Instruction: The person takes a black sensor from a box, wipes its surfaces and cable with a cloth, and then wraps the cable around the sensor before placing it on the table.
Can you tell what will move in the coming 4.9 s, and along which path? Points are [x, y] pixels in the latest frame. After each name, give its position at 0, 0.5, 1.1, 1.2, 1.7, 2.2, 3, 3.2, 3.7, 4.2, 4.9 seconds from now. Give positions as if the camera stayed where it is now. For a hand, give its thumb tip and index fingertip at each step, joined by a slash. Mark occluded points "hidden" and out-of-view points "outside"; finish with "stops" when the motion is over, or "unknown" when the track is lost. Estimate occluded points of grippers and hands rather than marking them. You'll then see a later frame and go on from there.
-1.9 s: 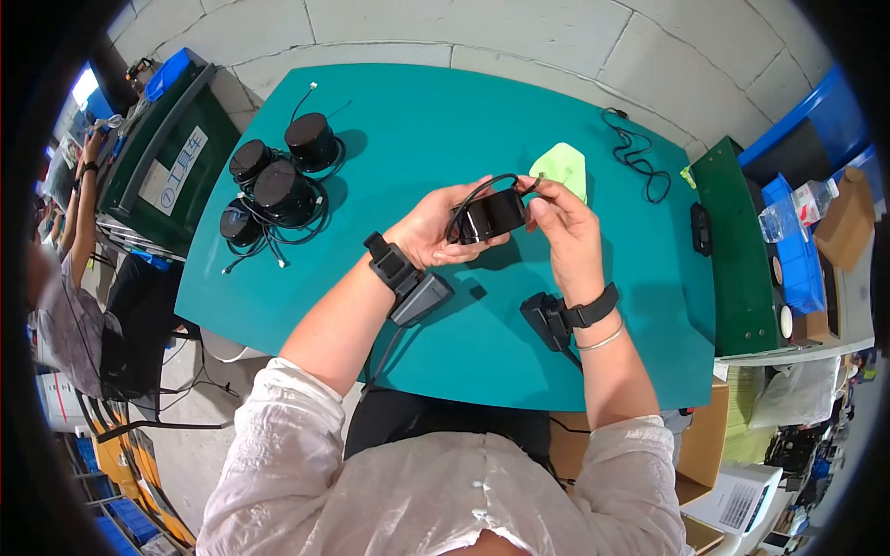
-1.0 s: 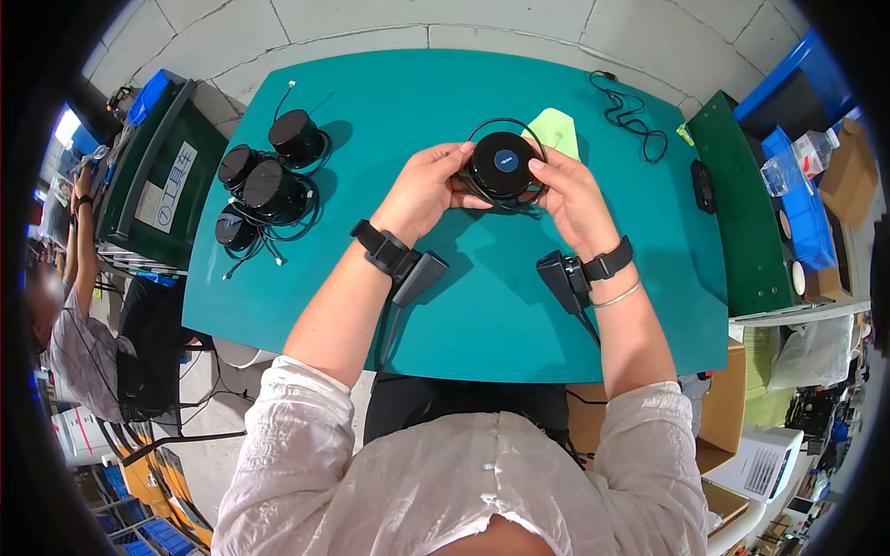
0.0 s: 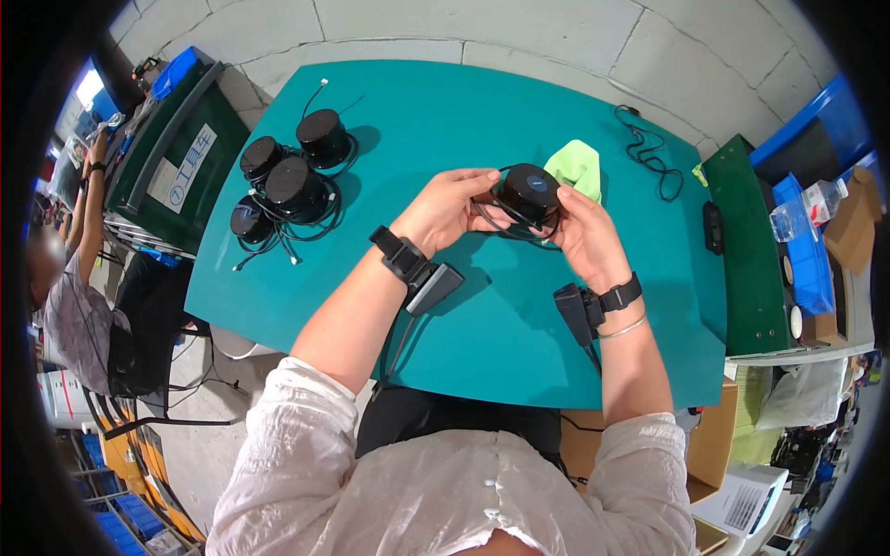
black round sensor with blue logo and cable: [530, 193] [516, 185] [524, 182] [529, 191] [497, 157] [493, 154] [570, 180] [542, 220] [510, 181] [397, 114] [210, 185]
left hand: [493, 172]/[507, 179] [506, 180]/[508, 183] [521, 197]/[509, 171] [526, 204]/[515, 176] [489, 163]/[492, 158] [489, 160]/[498, 154] [539, 197]/[540, 158] [521, 183]/[536, 185] [500, 176]/[482, 137] [388, 112]/[371, 77] [192, 178]/[202, 163]
right hand: [564, 189]/[545, 181] [551, 193]/[540, 174] [570, 182]/[545, 191] [574, 183]/[552, 201] [557, 197]/[543, 203] [542, 200]/[533, 189] [602, 175]/[572, 179] [567, 191]/[539, 191] [517, 211]/[541, 170] [516, 217]/[525, 174] [530, 209]/[528, 185]

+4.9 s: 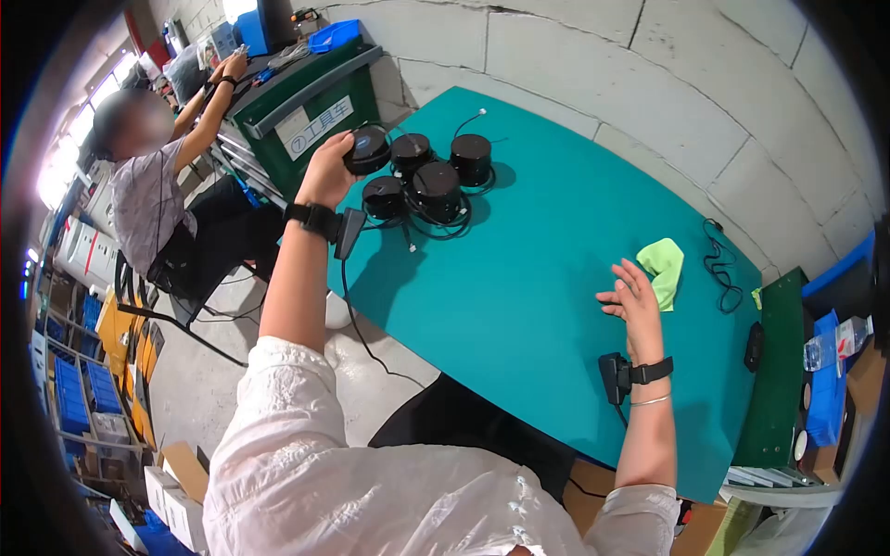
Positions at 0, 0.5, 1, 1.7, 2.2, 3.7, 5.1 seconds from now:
black round sensor with blue logo and cable: [366, 150] [387, 180] [382, 183] stops
left hand: [349, 136]/[360, 128] [372, 156]/[374, 156] [365, 163]/[354, 159] [564, 237]/[567, 242] [541, 221]/[552, 220] [576, 250]/[586, 254] [619, 267]/[620, 254]
right hand: [622, 281]/[623, 262] [621, 279]/[617, 263] [619, 281]/[616, 266] [718, 516]/[719, 506] [624, 541]/[630, 541] outside [620, 288]/[632, 256]

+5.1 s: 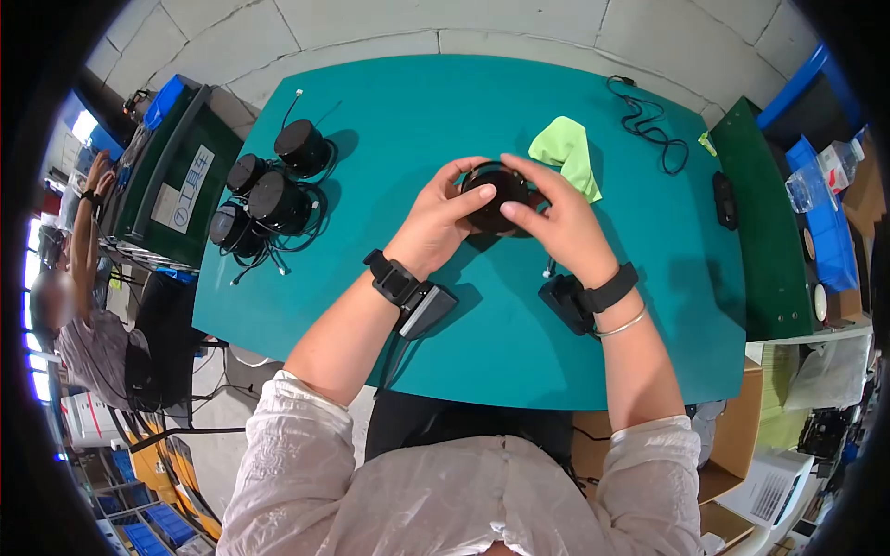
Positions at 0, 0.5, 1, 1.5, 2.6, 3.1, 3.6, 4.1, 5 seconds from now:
plain black round sensor with short cable: [492, 197] [507, 204] [529, 168] [493, 173] [479, 213] [493, 180] [477, 206] [482, 212] [490, 187]
light green cloth: [566, 152] [566, 152] [566, 152] [562, 155] [495, 208] [500, 211] [484, 181] [486, 195] [498, 166]
left hand: [489, 185]/[493, 165] [482, 177]/[498, 179] [505, 194]/[510, 159] [451, 156]/[489, 155] [474, 179]/[510, 172] [490, 202]/[490, 144] [456, 171]/[490, 168] [471, 186]/[493, 167] [495, 197]/[495, 166]
right hand: [504, 209]/[506, 162] [526, 182]/[516, 170] [541, 172]/[538, 151] [580, 172]/[591, 169] [473, 229]/[473, 160] [492, 215]/[509, 154] [491, 227]/[475, 183] [489, 213]/[493, 162] [507, 200]/[503, 161]

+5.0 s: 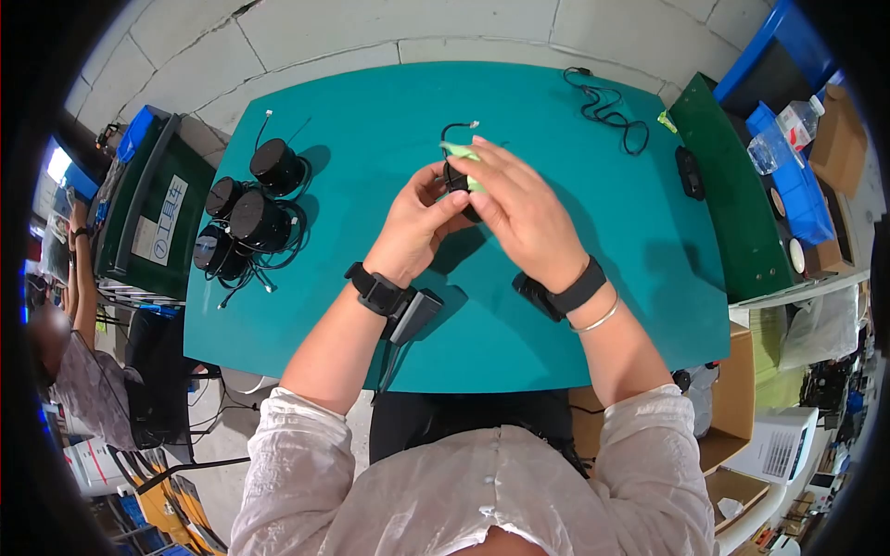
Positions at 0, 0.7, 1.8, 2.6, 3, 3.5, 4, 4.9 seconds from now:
plain black round sensor with short cable: [460, 183] [457, 165] [456, 174] [466, 189] [468, 188] [447, 192] [433, 185] [481, 166]
light green cloth: [466, 163] [516, 207] [480, 138] [484, 147] [490, 207] [457, 154] [454, 166] [509, 219]
left hand: [466, 191]/[463, 165] [475, 198]/[437, 142] [400, 159]/[462, 153] [436, 169]/[465, 161] [462, 188]/[451, 154] [449, 189]/[460, 156] [453, 187]/[442, 151] [453, 176]/[461, 157]
right hand: [477, 192]/[470, 157] [511, 180]/[500, 165] [500, 189]/[485, 145] [468, 226]/[481, 147] [466, 210]/[481, 152] [456, 224]/[458, 146] [464, 224]/[460, 151] [502, 169]/[494, 156]

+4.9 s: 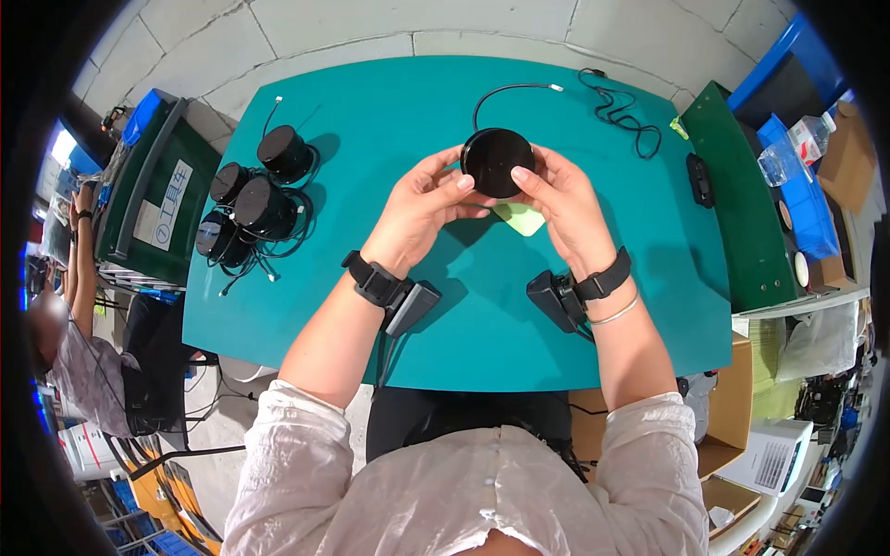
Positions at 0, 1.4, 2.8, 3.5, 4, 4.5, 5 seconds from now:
plain black round sensor with short cable: [496, 163] [486, 187] [485, 170] [460, 197] [455, 167] [485, 214] [513, 176]
left hand: [468, 171]/[475, 151] [447, 163]/[481, 170] [448, 157]/[476, 166] [430, 151]/[469, 165] [422, 152]/[450, 152] [452, 168]/[465, 159] [444, 158]/[459, 140]
right hand: [518, 166]/[510, 153] [525, 161]/[506, 149] [521, 160]/[510, 159] [503, 184]/[492, 177] [499, 197]/[482, 181] [491, 201]/[481, 174] [529, 164]/[520, 143]

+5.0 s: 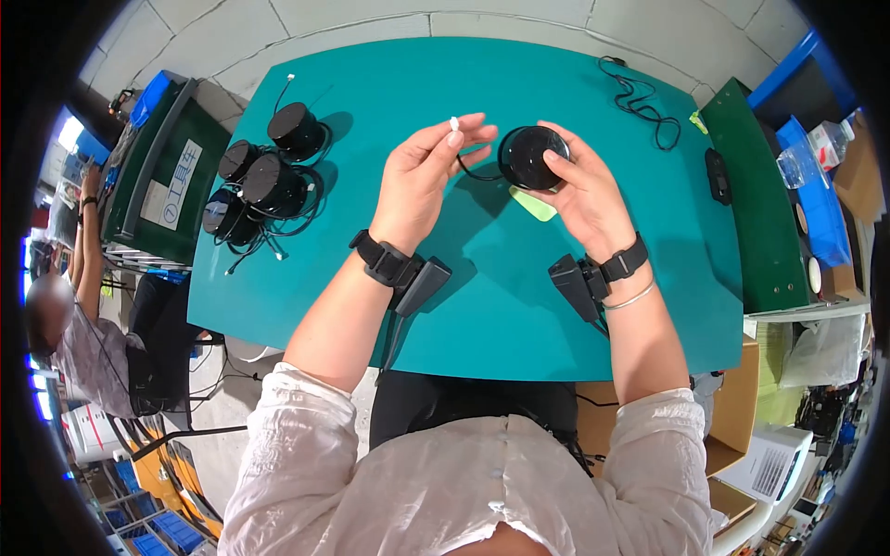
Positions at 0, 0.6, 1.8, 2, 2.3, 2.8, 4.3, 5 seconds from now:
plain black round sensor with short cable: [533, 158] [520, 169] [519, 153] [505, 153] [506, 181] [462, 175] [541, 130] [488, 132]
left hand: [462, 136]/[478, 119] [477, 153]/[493, 143] [496, 155]/[503, 145] [469, 142]/[492, 141] [471, 147]/[503, 155] [444, 139]/[481, 146] [494, 168]/[509, 114] [449, 129]/[490, 125]
right hand: [550, 147]/[540, 126] [534, 157]/[523, 139] [535, 153]/[542, 133] [548, 142]/[531, 133] [560, 137]/[547, 114] [528, 172]/[515, 155] [569, 137]/[542, 144] [540, 145]/[517, 154]

